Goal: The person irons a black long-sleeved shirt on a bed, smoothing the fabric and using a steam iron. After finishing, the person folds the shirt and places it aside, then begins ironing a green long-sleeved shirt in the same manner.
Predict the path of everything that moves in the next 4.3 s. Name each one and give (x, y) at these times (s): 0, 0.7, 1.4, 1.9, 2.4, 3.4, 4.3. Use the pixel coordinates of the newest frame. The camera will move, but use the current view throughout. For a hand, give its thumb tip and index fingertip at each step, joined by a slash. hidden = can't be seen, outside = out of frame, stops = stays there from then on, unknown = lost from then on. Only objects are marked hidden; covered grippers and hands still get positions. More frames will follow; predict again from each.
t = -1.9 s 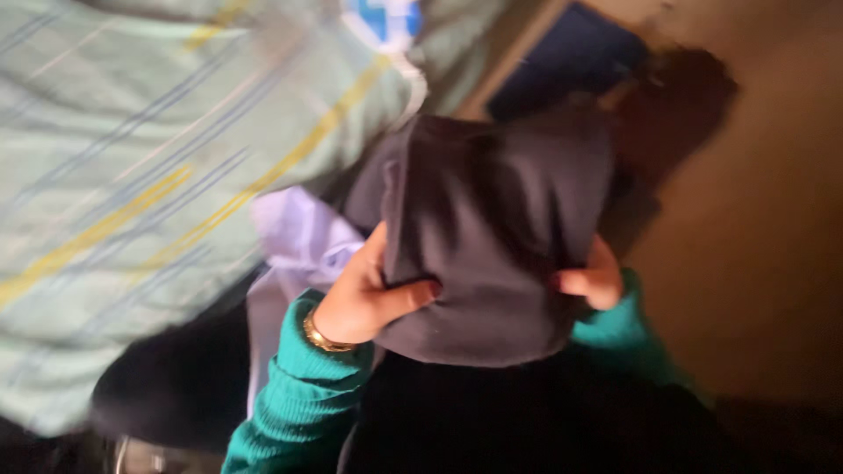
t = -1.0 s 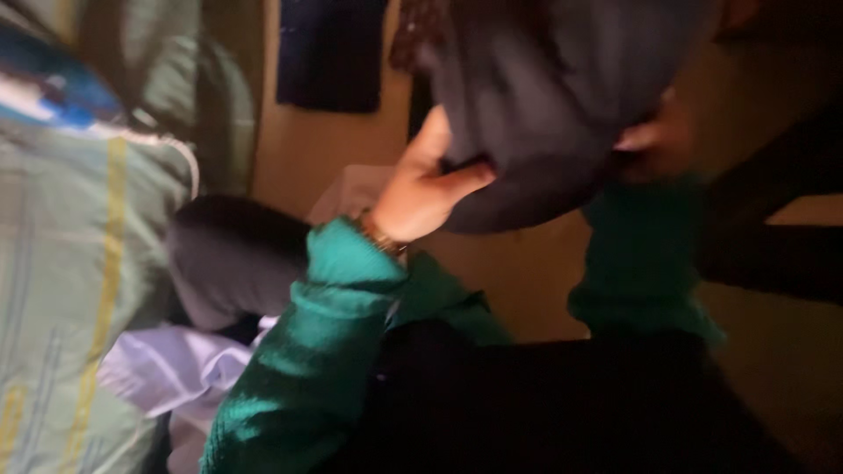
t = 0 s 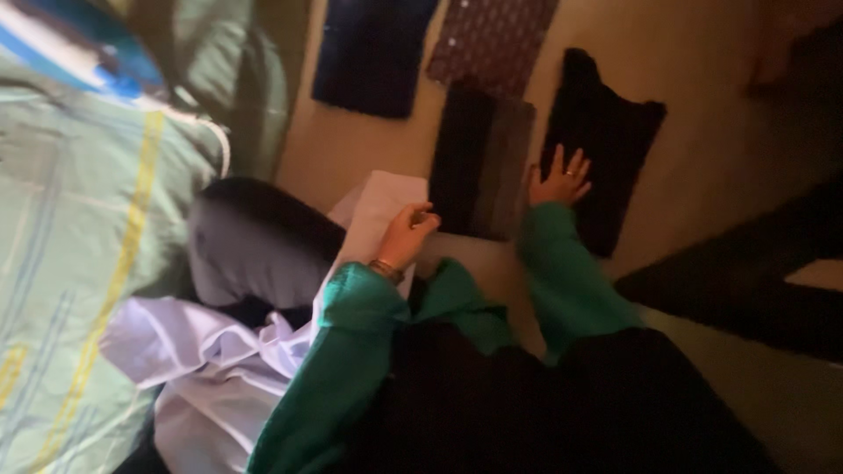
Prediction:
left hand: (435, 218)/(431, 206) (433, 223)/(431, 208) (432, 223)/(429, 207) (183, 343)/(166, 331) outside outside outside
right hand: (535, 168)/(561, 146) (549, 109)/(580, 95) (547, 86)/(561, 77) (167, 353)/(127, 352) (135, 414)/(89, 404) (58, 456)/(5, 453) (55, 458)/(2, 456)

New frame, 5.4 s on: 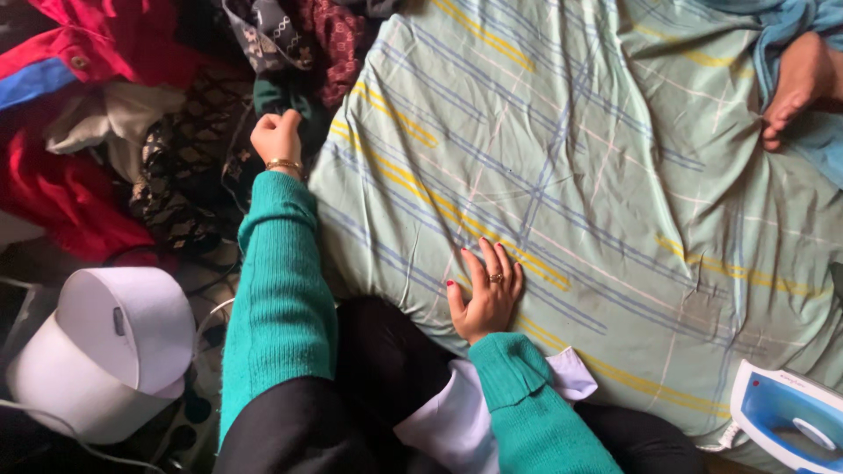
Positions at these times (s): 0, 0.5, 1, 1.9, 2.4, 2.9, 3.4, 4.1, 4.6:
dark green shirt: (286, 103) (523, 282) (576, 337) (600, 458) (608, 432) (531, 434) (484, 392) (554, 410) (497, 363)
left hand: (296, 110)/(290, 125) (578, 372)/(573, 352) (505, 360)/(486, 290) (294, 184)/(290, 188) (338, 279)/(338, 245) (296, 287)/(298, 270) (310, 352)/(339, 312) (322, 183)/(311, 219) (341, 222)/(346, 191)
right hand: (452, 284)/(466, 252) (475, 289)/(490, 259) (583, 411)/(576, 375) outside (800, 431)/(807, 437) (668, 456)/(673, 423) (655, 438)/(658, 427) outside (651, 382)/(650, 374)

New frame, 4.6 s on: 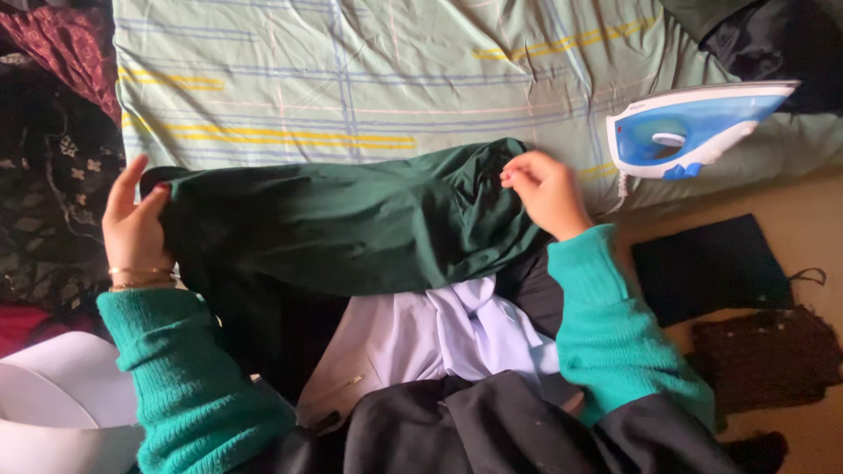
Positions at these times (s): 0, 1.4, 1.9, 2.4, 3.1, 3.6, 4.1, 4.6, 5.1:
dark green shirt: (349, 226) (366, 231) (352, 239) (432, 230) (410, 257) (369, 116) (354, 103) (354, 100) (360, 106)
left hand: (166, 193)/(151, 163) (503, 253)/(499, 242) (530, 294)/(534, 273) (278, 204)/(254, 208) (161, 251)/(161, 259) (106, 77)/(85, 60) (311, 180)/(298, 166) (474, 182)/(460, 139) (434, 141)/(429, 139)
right hand: (512, 173)/(509, 168) (597, 249)/(615, 243) (499, 282)/(492, 258) (610, 192)/(613, 169) (687, 281)/(694, 243) (724, 5)/outside (480, 165)/(494, 140) (484, 168)/(495, 137) (529, 172)/(528, 171)

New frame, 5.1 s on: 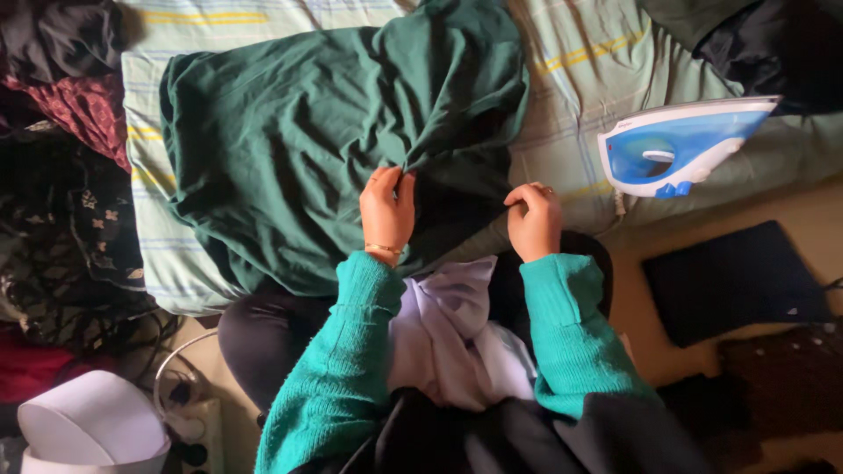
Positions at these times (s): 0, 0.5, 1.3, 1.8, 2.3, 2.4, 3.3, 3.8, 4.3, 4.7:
dark green shirt: (336, 151) (340, 163) (334, 167) (330, 162) (325, 165) (326, 160) (334, 179) (329, 181) (336, 181) (339, 179)
left hand: (415, 176)/(410, 175) (454, 213)/(455, 198) (454, 213)/(455, 203) (473, 213)/(470, 203) (388, 190)/(382, 178) (386, 197)/(376, 187) (398, 238)/(418, 227) (404, 236)/(417, 231) (299, 250)/(292, 241) (227, 241)/(215, 245)
right hand: (515, 198)/(513, 199) (436, 211)/(431, 204) (443, 218)/(443, 219) (478, 211)/(469, 205) (458, 231)/(455, 223) (469, 226)/(471, 221) (488, 228)/(478, 221) (459, 250)/(463, 247) (569, 218)/(567, 208) (590, 220)/(595, 213)

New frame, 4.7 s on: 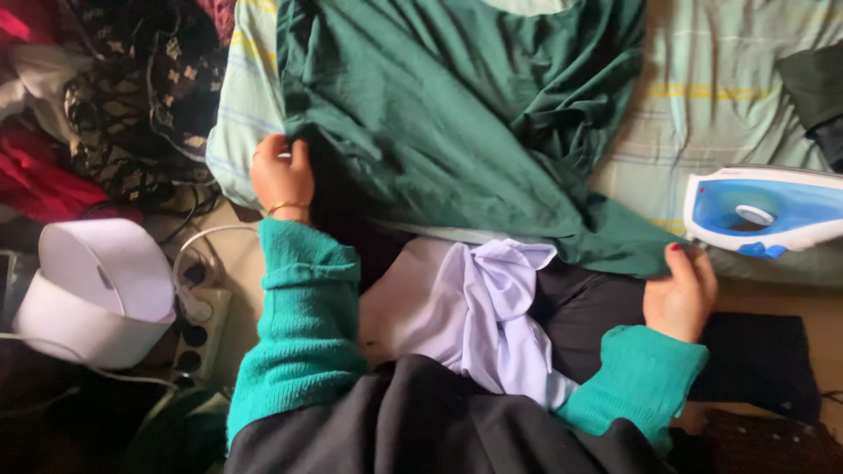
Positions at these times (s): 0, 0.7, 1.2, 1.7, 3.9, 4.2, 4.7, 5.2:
dark green shirt: (454, 118) (449, 164) (446, 168) (456, 227) (482, 69) (446, 162) (434, 161) (443, 170)
left hand: (302, 141)/(287, 140) (185, 238)/(190, 233) (207, 257)/(205, 235) (90, 302)/(108, 290) (130, 105)/(106, 65) (224, 192)/(218, 172) (271, 89)/(256, 59) (269, 79)/(253, 68)
right hand: (674, 249)/(682, 245) (626, 354)/(619, 336) (605, 329)/(622, 312) outside outside (650, 248)/(662, 239) (606, 134)/(643, 116) (619, 122)/(634, 116)

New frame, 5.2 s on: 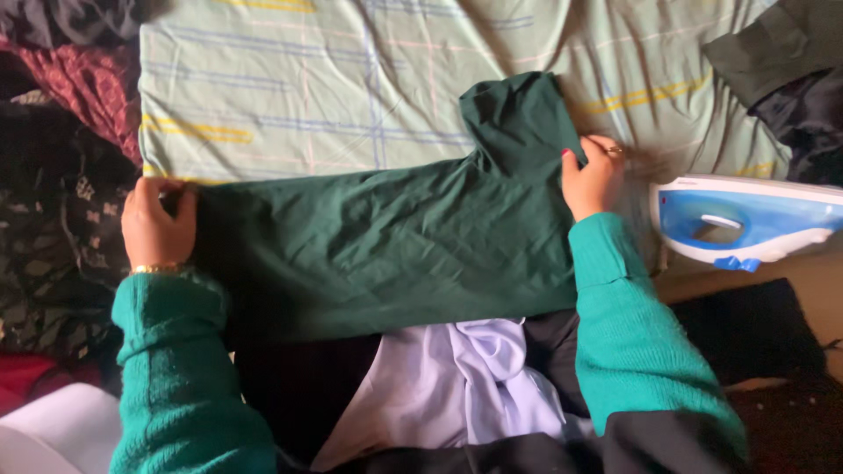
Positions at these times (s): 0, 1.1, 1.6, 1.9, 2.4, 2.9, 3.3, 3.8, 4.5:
dark green shirt: (402, 244) (400, 246) (398, 227) outside (372, 156) (376, 153) (384, 206) (387, 204) (388, 189)
left hand: (193, 199)/(172, 195) (189, 196)/(172, 191) (133, 195)/(118, 171) unknown
right hand: (566, 148)/(579, 139) (591, 44)/(609, 38) (619, 78)/(619, 68) outside (604, 232)/(611, 217) (577, 200)/(574, 187) (612, 260)/(629, 247) (584, 70)/(591, 75) (618, 50)/(628, 54)

